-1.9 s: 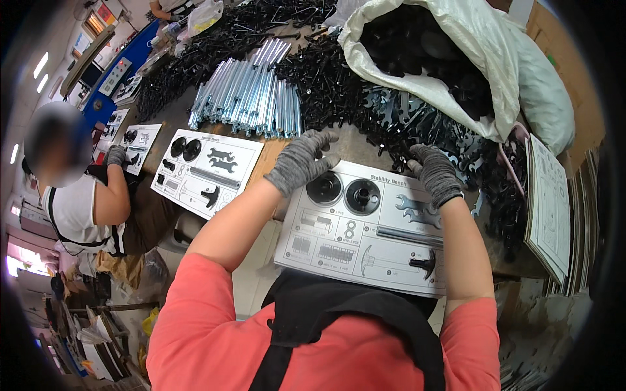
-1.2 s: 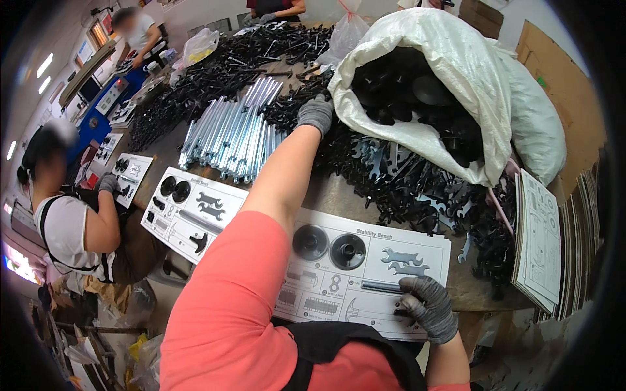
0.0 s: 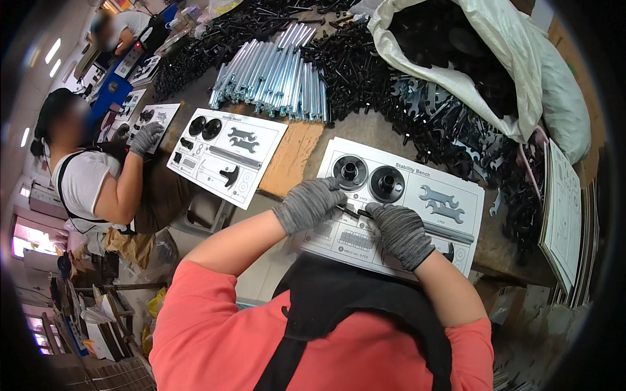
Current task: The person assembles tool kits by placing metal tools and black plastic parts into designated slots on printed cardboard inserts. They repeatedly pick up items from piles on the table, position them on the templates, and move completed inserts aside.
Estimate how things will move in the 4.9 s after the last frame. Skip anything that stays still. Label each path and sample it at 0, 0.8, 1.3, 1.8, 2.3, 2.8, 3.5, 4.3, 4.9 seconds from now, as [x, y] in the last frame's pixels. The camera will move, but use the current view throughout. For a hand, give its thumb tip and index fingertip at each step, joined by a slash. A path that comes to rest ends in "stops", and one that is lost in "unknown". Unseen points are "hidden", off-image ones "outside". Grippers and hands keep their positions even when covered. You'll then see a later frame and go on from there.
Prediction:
long black bolts: [353, 212] [338, 207] stops
left hand: [336, 208]/[346, 194] [318, 207]/[310, 202] [321, 202]/[320, 197] [327, 204]/[333, 194] [327, 198]/[334, 175] [374, 110]/[374, 78] [357, 125]/[358, 115] [316, 219]/[333, 215] [321, 224]/[326, 213]
right hand: [370, 223]/[371, 214] [363, 228]/[366, 217] [358, 221]/[362, 216] [357, 218]/[360, 211] [365, 205]/[363, 193] [399, 119]/[397, 104] [404, 135]/[403, 131] [362, 235]/[358, 225] [341, 242]/[337, 228]

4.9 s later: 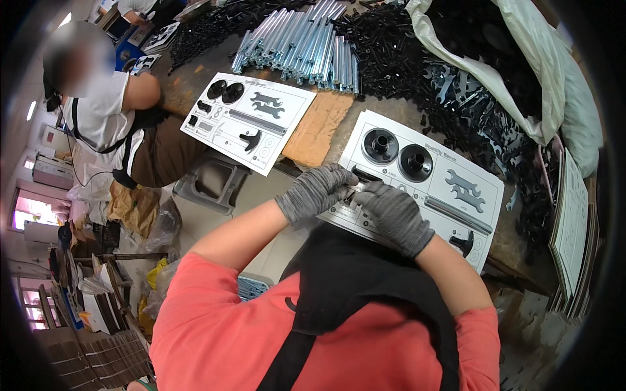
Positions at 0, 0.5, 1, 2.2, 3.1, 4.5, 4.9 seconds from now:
printed cardboard insert with kit parts: [415, 194] [415, 194] [415, 194] [413, 196] [299, 155] [244, 112] [244, 112]
long black bolts: [367, 176] [367, 176] [367, 176] [366, 179] [242, 132] [204, 106] [204, 106]
short black bolts: [352, 194] [357, 204] [350, 205] [347, 201] [228, 150] [193, 120] [193, 120]
left hand: [345, 197]/[351, 186] [348, 215]/[356, 200] [348, 217]/[353, 196] [324, 205]/[321, 184] [251, 173]/[260, 160] [231, 112]/[217, 104] [355, 79]/[334, 65]
right hand: [363, 218]/[361, 203] [361, 216]/[370, 210] [360, 220]/[363, 214] [490, 246]/[492, 226] [387, 211]/[380, 187] [463, 222]/[464, 204] [464, 245]/[468, 227]

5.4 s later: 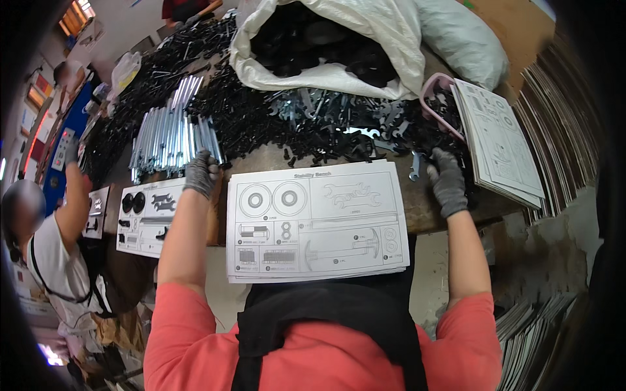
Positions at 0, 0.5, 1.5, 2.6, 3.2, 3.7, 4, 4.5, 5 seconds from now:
silver metal rod: [212, 147] [358, 217] [352, 221] stops
black T-shaped knob: hidden [425, 136] [371, 245] stops
flat silver wrench: hidden hidden hidden [300, 109] [340, 186] [349, 191] stops
flat silver wrench: hidden hidden hidden [376, 140] [357, 203] stops
left hand: [208, 148]/[208, 156] [321, 229]/[321, 215] [303, 210]/[306, 197] [302, 124]/[302, 117] [321, 191]/[328, 179] [328, 195]/[336, 187] [325, 179]/[331, 159] [326, 63]/[325, 45] [318, 41]/[324, 33]
right hand: [429, 168]/[434, 151] [425, 145]/[428, 133] [387, 222]/[386, 210] [390, 133]/[387, 128] [374, 205]/[376, 195] [371, 203]/[375, 191] [383, 192]/[385, 179] [397, 202]/[400, 190] [400, 212]/[401, 199]

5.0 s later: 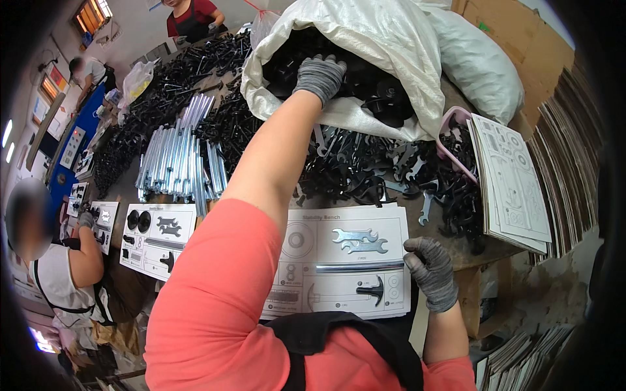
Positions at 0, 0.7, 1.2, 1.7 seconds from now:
black plastic disc: hidden [282, 193] [263, 232] [262, 238]
black plastic disc: hidden [308, 219] [303, 233] [305, 236]
left hand: [334, 71]/[340, 61] [275, 201]/[279, 189] [265, 235]/[268, 221] [263, 225]/[258, 205]
right hand: [405, 260]/[408, 247] [318, 213]/[314, 193] [303, 238]/[303, 229] [323, 218]/[324, 203]

